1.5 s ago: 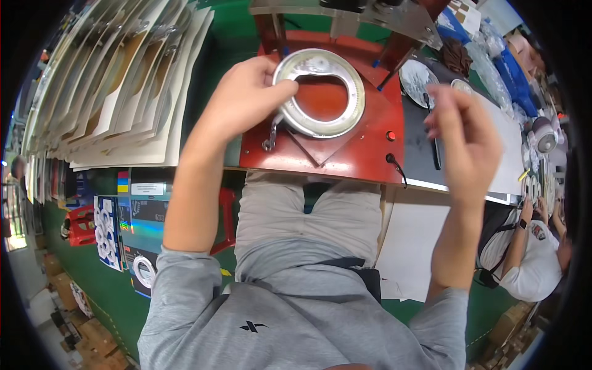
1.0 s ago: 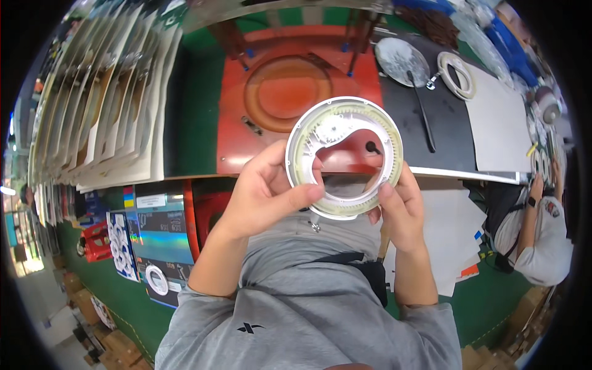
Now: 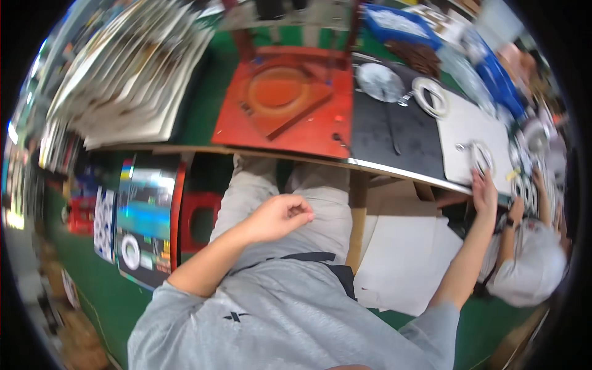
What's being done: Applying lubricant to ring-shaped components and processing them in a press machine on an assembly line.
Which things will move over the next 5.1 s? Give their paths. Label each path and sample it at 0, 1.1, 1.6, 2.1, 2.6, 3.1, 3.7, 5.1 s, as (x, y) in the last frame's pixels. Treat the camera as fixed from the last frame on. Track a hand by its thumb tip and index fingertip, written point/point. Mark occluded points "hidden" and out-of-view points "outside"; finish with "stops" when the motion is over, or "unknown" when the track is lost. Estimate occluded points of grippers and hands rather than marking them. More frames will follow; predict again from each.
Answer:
white plastic ring housing: (130, 252) (135, 236) (257, 96) (268, 88) (272, 93) stops
left hand: (310, 218)/(308, 218) (129, 235)/(132, 236) (244, 127)/(258, 106) (249, 105)/(258, 90) (277, 54)/(275, 56) (284, 53)/(279, 56) (282, 55)/(275, 62) (278, 47)/(285, 45)
right hand: (486, 168)/(477, 168) (264, 204)/(258, 204) (314, 159)/(306, 159) (296, 90)/(299, 80) (270, 43)/(286, 41) (275, 38)/(279, 38) (271, 37)/(280, 35) (282, 34)/(278, 39)

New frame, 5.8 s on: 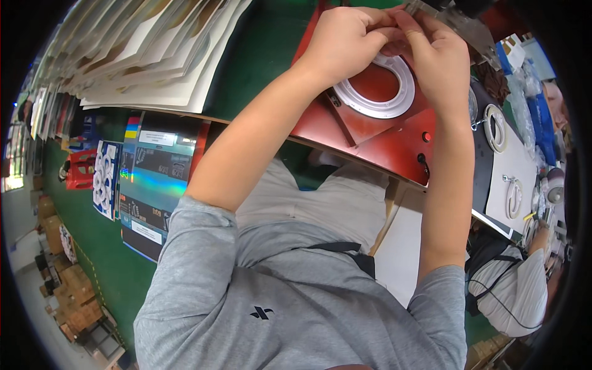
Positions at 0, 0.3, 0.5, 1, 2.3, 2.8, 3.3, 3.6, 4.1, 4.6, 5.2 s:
toothed ring wound with gray strap: hidden hidden hidden hidden hidden (273, 131) (360, 167) (387, 164) (371, 157) (360, 151) (347, 187)
black grease brush: (463, 146) (463, 146) (463, 146) (463, 146) (463, 146) (463, 146) (463, 146) (463, 146) (463, 146) (472, 111) (481, 132)
left hand: (395, 30)/(399, 30) (390, 33)/(394, 31) (382, 47)/(383, 42) (182, 179)/(179, 177) unknown
right hand: (402, 18)/(390, 20) (397, 18)/(392, 15) (409, 41)/(409, 33) (330, 181)/(326, 178) (292, 210)/(295, 207) (285, 188)/(300, 89) (380, 170)/(411, 116) (413, 170)/(453, 126) (471, 147)/(474, 145) (473, 128)/(476, 128) (484, 151)/(483, 146)

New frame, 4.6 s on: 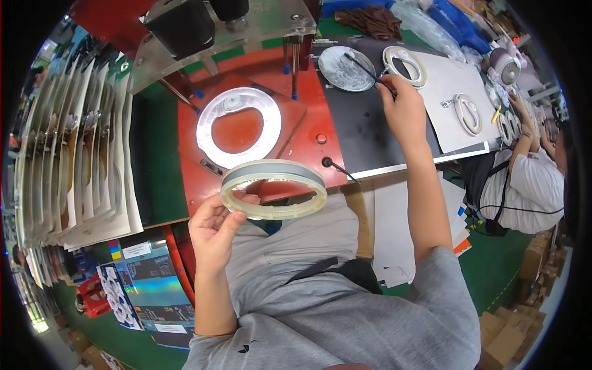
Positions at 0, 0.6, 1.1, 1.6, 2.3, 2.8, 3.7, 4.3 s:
toothed ring wound with gray strap: (274, 189) (270, 232) (300, 233) (285, 249) (290, 244) (258, 229) (251, 103) (244, 105)
black grease brush: (367, 71) (385, 86) (340, 163) (276, 198) (347, 119) (370, 95) (321, 125) (321, 125)
left hand: (242, 213)/(237, 191) (222, 229)/(217, 210) (237, 227)/(214, 205) (205, 234)/(193, 218) (248, 263)/(251, 245) (205, 239)/(197, 214) (215, 124)/(205, 129) (209, 143)/(200, 140)
right hand: (380, 86)/(384, 83) (401, 101)/(399, 96) (378, 173)/(371, 153) (351, 192)/(331, 182) (429, 148)/(411, 137) (383, 109)/(385, 99) (240, 147)/(243, 129) (297, 59)/(278, 34)

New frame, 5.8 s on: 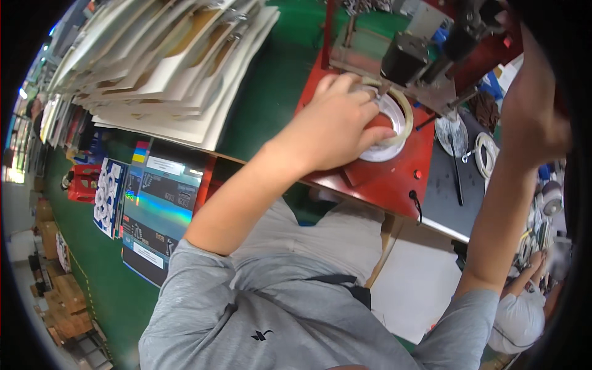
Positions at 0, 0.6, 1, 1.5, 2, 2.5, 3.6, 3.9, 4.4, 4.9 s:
toothed ring wound with gray strap: (384, 111) (399, 120) (399, 120) (399, 120) (384, 117) (378, 117) (379, 118) (383, 119) (376, 129) (376, 127)
left hand: (387, 135)/(380, 114) (309, 132)/(305, 122) (309, 130)/(309, 123) (301, 124)/(309, 127) (342, 143)/(346, 132) (348, 158)/(353, 152) (333, 157)/(348, 148) (333, 154)/(346, 143) (327, 155)/(338, 140) (347, 117)/(340, 105)

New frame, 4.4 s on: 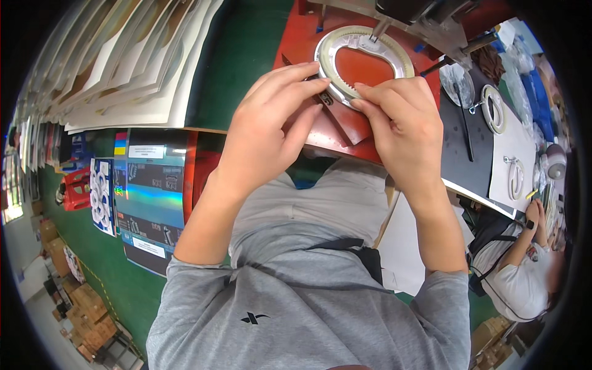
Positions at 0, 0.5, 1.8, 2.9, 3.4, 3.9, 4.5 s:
white plastic ring housing: (364, 70) (364, 70) (364, 70) (364, 70) (362, 71) (320, 56) (345, 101)
toothed ring wound with gray strap: (366, 68) (365, 67) (358, 71) (372, 70) (362, 69) (318, 57) (344, 100)
small white gear: hidden hidden hidden hidden (366, 45) (308, 29) (316, 66)
left hand: (314, 105)/(325, 85) (330, 59)/(319, 46) (328, 55)/(331, 46) (335, 55)/(337, 43) (333, 51)/(322, 27) (377, 72)/(368, 74) (326, 143)/(329, 121)
right hand: (362, 103)/(364, 90) (359, 105)/(363, 93) (369, 64)/(389, 38) unknown

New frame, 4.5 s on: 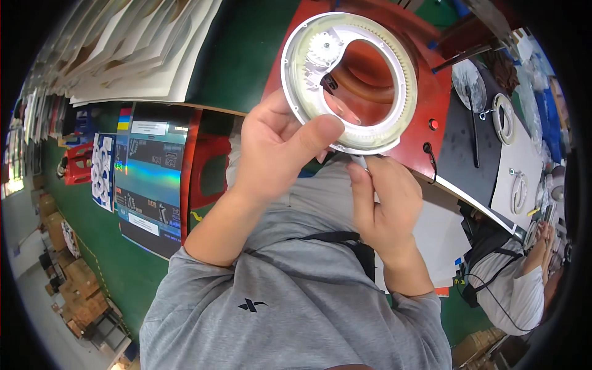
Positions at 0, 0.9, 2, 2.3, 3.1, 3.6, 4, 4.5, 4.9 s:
white plastic ring housing: (350, 83) (482, 173) (505, 192) stops
toothed ring wound with gray strap: (350, 83) (481, 173) (505, 192) stops
holographic printed card sheet with white back: (154, 176) (154, 176) (155, 170) (152, 178) (110, 212) (389, 165) (399, 278) (428, 245) (415, 238)
small white gear: (324, 48) (479, 150) hidden hidden hidden hidden hidden hidden hidden
left hand: (326, 122)/(333, 103) (414, 214)/(426, 197) (184, 151)/(158, 138) (183, 180)/(162, 157) (49, 256)/(44, 245) (194, 109)/(154, 59) (281, 130)/(284, 126) (172, 145)/(165, 140) (171, 155)/(165, 142)
right hand: (347, 169)/(357, 159) (484, 208)/(480, 193) (375, 223)/(369, 224) (327, 212)/(325, 207) (182, 201)/(151, 167) (484, 288)/(495, 280) (397, 342)/(399, 338) (426, 293)/(421, 293) (433, 232)/(431, 232)

